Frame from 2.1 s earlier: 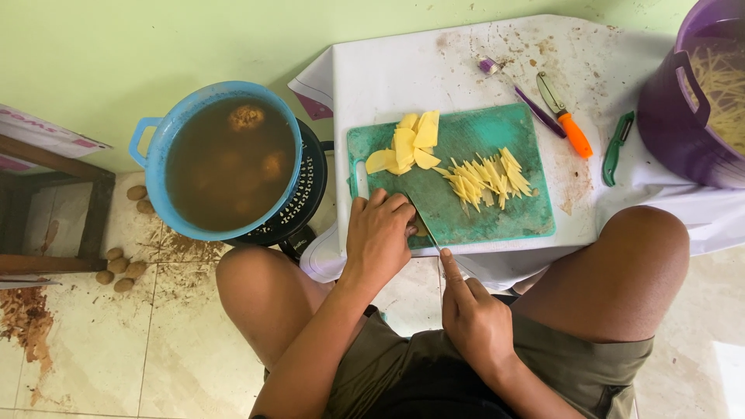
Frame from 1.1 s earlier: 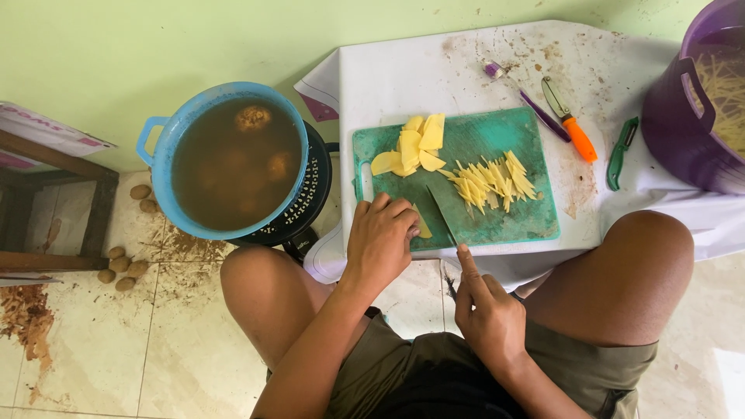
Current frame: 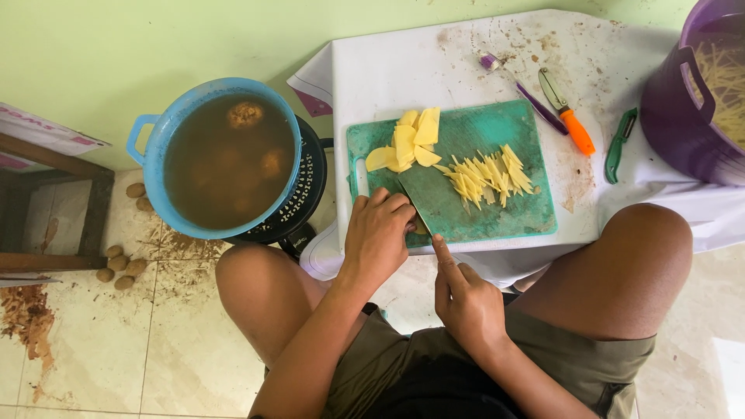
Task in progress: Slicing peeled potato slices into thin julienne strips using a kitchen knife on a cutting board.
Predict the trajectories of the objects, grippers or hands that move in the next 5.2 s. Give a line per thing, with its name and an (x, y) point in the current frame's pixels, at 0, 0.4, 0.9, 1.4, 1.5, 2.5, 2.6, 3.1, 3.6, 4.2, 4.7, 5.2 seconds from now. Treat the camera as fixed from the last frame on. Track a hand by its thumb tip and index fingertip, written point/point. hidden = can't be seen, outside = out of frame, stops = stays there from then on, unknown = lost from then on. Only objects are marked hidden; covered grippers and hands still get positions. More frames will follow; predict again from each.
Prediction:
black-handled kitchen knife: (428, 230) (441, 238) (431, 242) (427, 237) (425, 234) (433, 244) (432, 244) (437, 236) (433, 244) (426, 235) (433, 246) (428, 239)
right hand: (448, 272)/(440, 236) (459, 281)/(453, 244) (453, 286)/(442, 248) (449, 281)/(439, 243) (446, 276)/(437, 239) (454, 289)/(445, 249) (454, 288)/(445, 248) (456, 281)/(450, 244) (453, 288)/(445, 249) (446, 278)/(437, 241) (454, 292)/(444, 252) (447, 280)/(438, 243)

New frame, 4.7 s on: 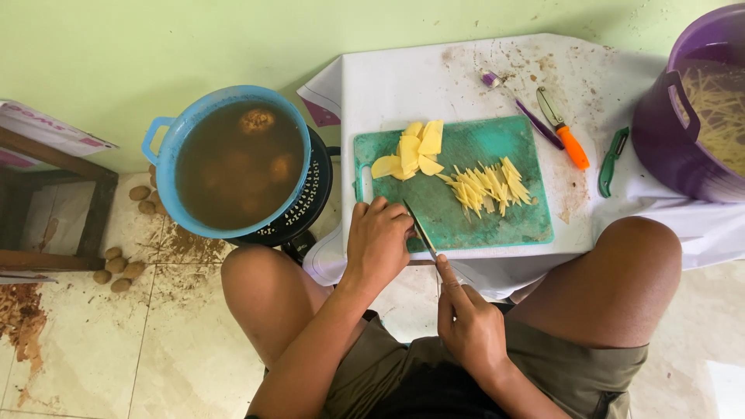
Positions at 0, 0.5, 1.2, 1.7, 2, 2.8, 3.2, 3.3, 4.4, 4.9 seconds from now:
black-handled kitchen knife: (432, 250) (427, 243) (440, 255) (440, 258) (435, 251) (475, 241) (479, 233) (479, 230) (480, 235) (455, 253)
yellow potato slice: hidden hidden hidden hidden hidden (461, 222) (468, 215) (469, 212) (475, 195) hidden
left hand: (402, 230)/(407, 233) (399, 229)/(407, 233) (411, 227)/(411, 228) (410, 235)/(414, 231) (412, 235)/(415, 231) (419, 229)/(418, 226) (435, 223)/(432, 221) (451, 223)/(450, 218) (501, 232)/(477, 203) (420, 212)/(414, 187)
right hand: (451, 296)/(443, 257) (445, 284)/(437, 248) (459, 291)/(447, 259) (459, 296)/(446, 264) (454, 291)/(441, 257) (493, 270)/(473, 248) (500, 260)/(483, 240) (500, 261)/(485, 241) (495, 261)/(485, 243) (479, 281)/(469, 260)

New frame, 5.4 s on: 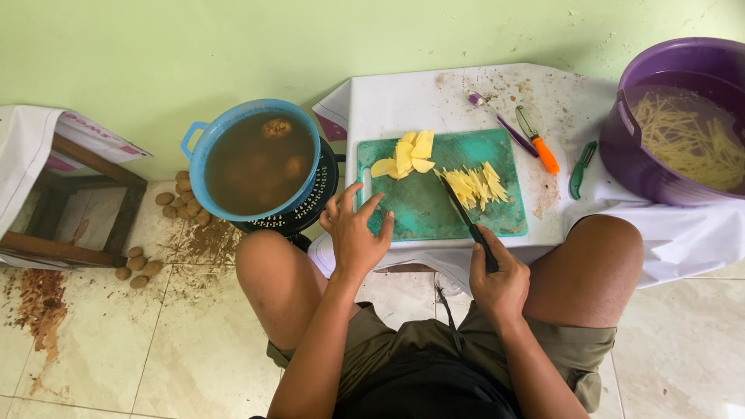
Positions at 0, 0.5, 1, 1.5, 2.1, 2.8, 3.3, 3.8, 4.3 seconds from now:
black-handled kitchen knife: (469, 223) (476, 220) (474, 220) (445, 232) (481, 227) (482, 221) (427, 235) (415, 240) (412, 234)
half-round yellow potato slice: (383, 166) (383, 165) (381, 173) (405, 211) (401, 211) (397, 211) (405, 223) stops
left hand: (391, 214)/(384, 197) (381, 177)/(384, 155) (378, 179)/(373, 175) (399, 216)/(395, 208) (464, 204)/(466, 195) (417, 194)/(413, 179) (392, 226)/(398, 227) stops
right hand: (480, 248)/(479, 229) (488, 248)/(487, 226) (484, 248)/(484, 228) (458, 259)/(454, 234) (490, 259)/(482, 238) (490, 258)/(493, 231) (444, 268)/(437, 238) (436, 276)/(424, 244) (433, 270)/(421, 238)

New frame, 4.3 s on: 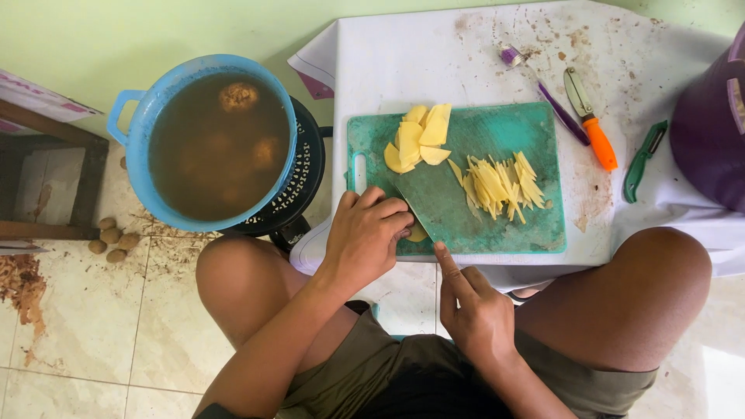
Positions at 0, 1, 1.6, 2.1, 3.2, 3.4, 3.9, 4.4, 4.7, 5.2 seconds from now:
black-handled kitchen knife: (428, 235) (499, 243) (500, 232) (432, 244) (432, 251) (426, 237) (470, 239) (430, 251) stops
right hand: (455, 280)/(441, 244) (520, 288)/(513, 256) (521, 266)/(508, 233) (462, 283)/(445, 253) (460, 296)/(446, 265) (450, 276)/(438, 245) (492, 278)/(485, 248) (457, 291)/(442, 258) stops

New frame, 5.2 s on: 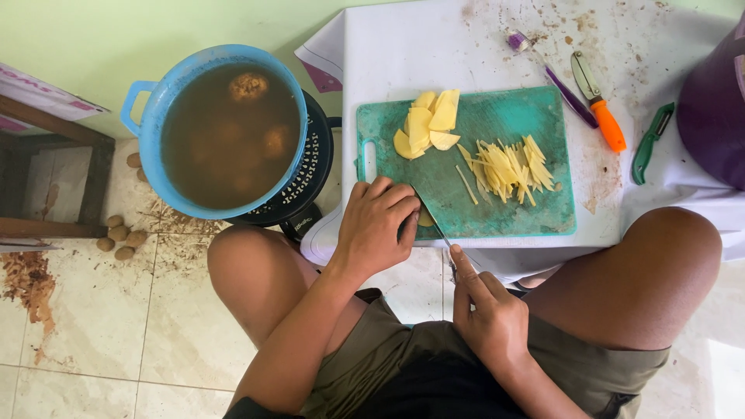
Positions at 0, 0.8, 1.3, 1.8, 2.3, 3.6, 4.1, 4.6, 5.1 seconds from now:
black-handled kitchen knife: (443, 236) (480, 225) (439, 235) (433, 228) (432, 226) (435, 233) (452, 230) (459, 230) (435, 235)
right hand: (470, 279)/(457, 247) (499, 262)/(496, 233) (464, 276)/(453, 244) (456, 270)/(445, 233) (457, 266)/(444, 234) (460, 277)/(447, 242) (474, 272)/(467, 241) (478, 271)/(474, 239) (461, 278)/(447, 245)

